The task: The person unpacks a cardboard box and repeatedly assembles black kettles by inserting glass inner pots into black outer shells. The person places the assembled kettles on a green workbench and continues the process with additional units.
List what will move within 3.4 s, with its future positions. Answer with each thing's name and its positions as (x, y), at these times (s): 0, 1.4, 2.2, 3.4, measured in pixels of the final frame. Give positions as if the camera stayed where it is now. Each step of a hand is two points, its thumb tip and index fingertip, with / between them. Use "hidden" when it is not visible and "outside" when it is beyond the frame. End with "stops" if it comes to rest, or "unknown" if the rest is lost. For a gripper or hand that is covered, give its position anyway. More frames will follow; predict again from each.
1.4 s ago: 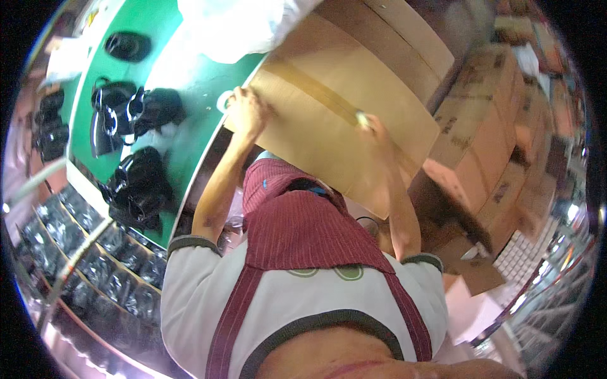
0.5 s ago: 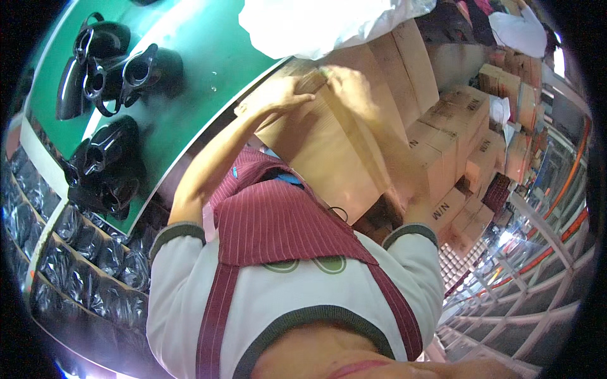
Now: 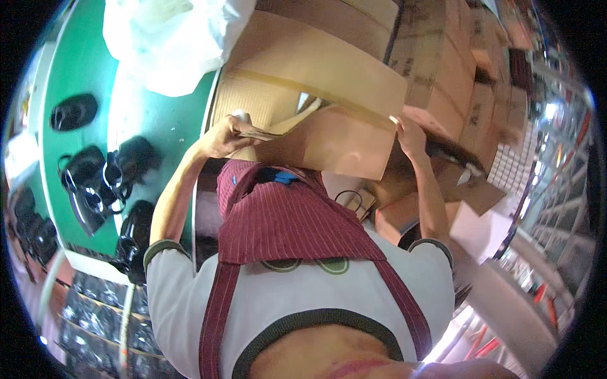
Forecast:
cardboard box of glass liners: (308, 104) (299, 127) (312, 97) (305, 84)
small box cutter: (395, 120) (361, 137) (425, 170) hidden
white foam sheet: hidden (330, 121) (330, 121) (503, 244)
left hand: (252, 143)/(266, 136) (278, 139)/(267, 128) (206, 112)/(192, 113) (494, 134)/(536, 166)
right hand: (395, 120)/(393, 111) (340, 154)/(360, 139) (410, 174)/(422, 167) (494, 238)/(500, 236)

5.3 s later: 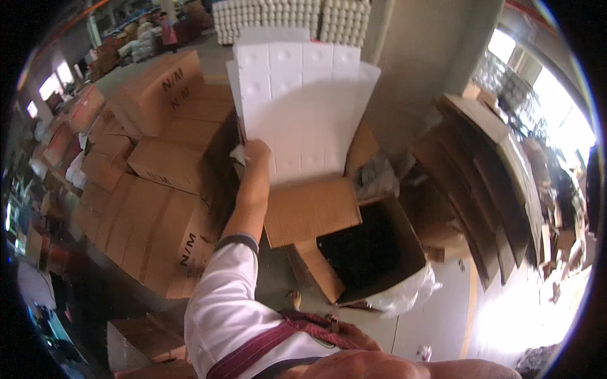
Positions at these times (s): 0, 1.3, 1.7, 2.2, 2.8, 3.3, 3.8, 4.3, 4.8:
white foam sheet: (299, 114) outside outside outside outside hidden hidden hidden hidden
left hand: (262, 146)/(256, 144) outside outside outside unknown
right hand: (337, 327)/(331, 329) outside outside outside unknown

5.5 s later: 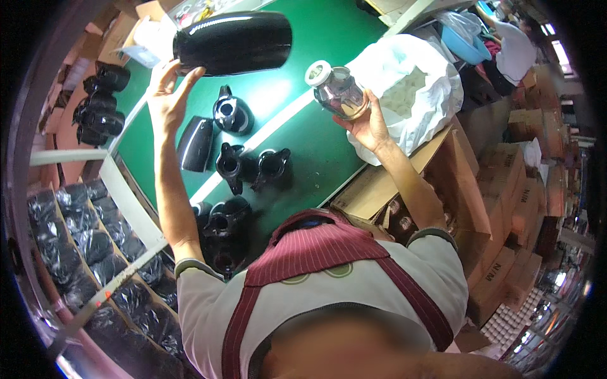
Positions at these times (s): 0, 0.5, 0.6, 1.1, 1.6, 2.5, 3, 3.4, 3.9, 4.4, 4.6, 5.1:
silvered glass liner: (340, 92) (310, 109) (313, 108) hidden hidden hidden hidden hidden hidden hidden hidden hidden
silvered glass liner: hidden hidden hidden hidden hidden hidden hidden hidden hidden (448, 178) (419, 176) (366, 168)
black kettle shell: (235, 44) (319, 113) (322, 112) (289, 51) (334, 22) hidden hidden hidden hidden hidden hidden hidden
white sealing ring: hidden hidden hidden hidden hidden hidden hidden hidden hidden (376, 115) (388, 144) (328, 157)
left hand: (208, 74)/(194, 63) (287, 166)/(284, 128) (291, 166)/(286, 124) (254, 79)/(242, 73) (244, 82)/(244, 77) (231, 128)/(232, 123) (263, 132)/(265, 127) (369, 111)/(372, 107) (387, 93)/(388, 89) (383, 111)/(380, 105) (392, 138)/(393, 127) (326, 180)/(322, 145)
right hand: (370, 90)/(348, 87) (340, 143)/(331, 120) (353, 129)/(334, 116) (330, 80)/(330, 62) (335, 17)/(343, 17) (376, 2)/(383, 0) (298, 35)/(298, 36) (421, 212)/(429, 203) (415, 179)/(423, 181) (441, 189)/(461, 180) (440, 206)/(438, 175) (388, 191)/(385, 161)

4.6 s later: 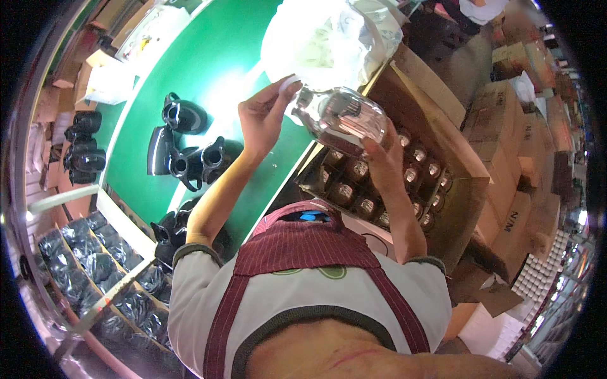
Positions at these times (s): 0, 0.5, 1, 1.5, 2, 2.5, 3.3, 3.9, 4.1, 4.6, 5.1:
silvered glass liner: (341, 118) (268, 128) (256, 80) (256, 78) (228, 102) hidden hidden hidden hidden hidden hidden
black kettle shell: (185, 116) (185, 116) (185, 118) (174, 96) (218, 111) (190, 74) outside hidden hidden hidden hidden
white sealing ring: (290, 97) (210, 129) (228, 76) hidden hidden hidden hidden hidden hidden hidden hidden
left hand: (289, 89)/(292, 78) (216, 149)/(203, 120) (193, 98)/(165, 95) (168, 126)/(129, 83) (184, 161)/(136, 98) (169, 101)/(137, 76) (165, 134)/(167, 133) (177, 153)/(178, 151) (176, 156)/(176, 151) (192, 134)/(192, 122) (314, 60)/(309, 58)
right hand: (373, 144)/(374, 113) (291, 143)/(291, 114) (289, 66)/(273, 72) (262, 74)/(245, 78) (278, 124)/(260, 104) (248, 57)/(240, 53) outside outside outside (206, 66)/(207, 61) (400, 141)/(402, 144)

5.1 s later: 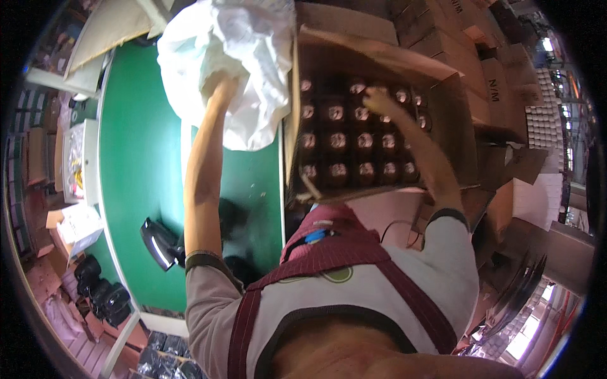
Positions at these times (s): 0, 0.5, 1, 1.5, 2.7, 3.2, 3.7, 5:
silvered glass liner: hidden hidden (366, 88) (257, 186) (188, 163) (196, 163) (162, 175) hidden
black kettle shell: (160, 244) (160, 244) (160, 244) (160, 244) (148, 216) (148, 230) (158, 192) (148, 34)
white sealing ring: hidden hidden (254, 113) (219, 277) (164, 178) hidden hidden hidden
white sealing ring: hidden hidden (243, 120) (224, 286) hidden (177, 288) (178, 283) (175, 228)
left hand: (233, 75)/(227, 76) (229, 74)/(226, 72) (240, 111)/(248, 106) (222, 283)/(221, 269) (139, 209)/(130, 225) (187, 258)/(116, 245) (182, 248)/(110, 243) (171, 226)/(172, 226)
right hand: (360, 96)/(364, 97) (327, 106)/(335, 96) (396, 95)/(385, 86) (287, 174)/(266, 163) (191, 133)/(186, 145) (202, 192)/(187, 183) (213, 137)/(193, 138) (154, 24)/(158, 17)

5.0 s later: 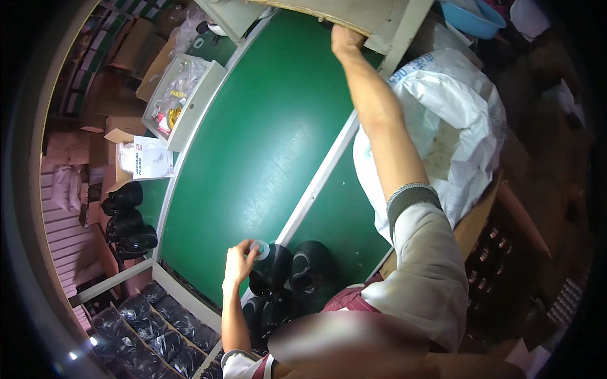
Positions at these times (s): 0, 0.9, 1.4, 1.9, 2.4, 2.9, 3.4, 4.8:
silvered glass liner: hidden hidden (486, 243) (415, 349) (408, 335) (410, 317) (420, 280) (407, 244)
white sealing ring: (259, 250) (333, 294) (350, 294) (369, 344) (375, 348) (366, 337) (396, 270) (384, 231)
left hand: (256, 246)/(256, 245) (325, 292)/(327, 285) (342, 295)/(343, 288) (366, 347)/(368, 338) (372, 350)/(376, 347) (374, 347)/(368, 331) (324, 254)/(307, 240) (322, 256)/(309, 243)
right hand: (340, 17)/(345, 11) (434, 213)/(441, 203) (477, 251)/(498, 233) (419, 375)/(461, 329) (432, 355)/(421, 320) (420, 340)/(435, 307) (456, 285)/(429, 263) (442, 249)/(411, 233)

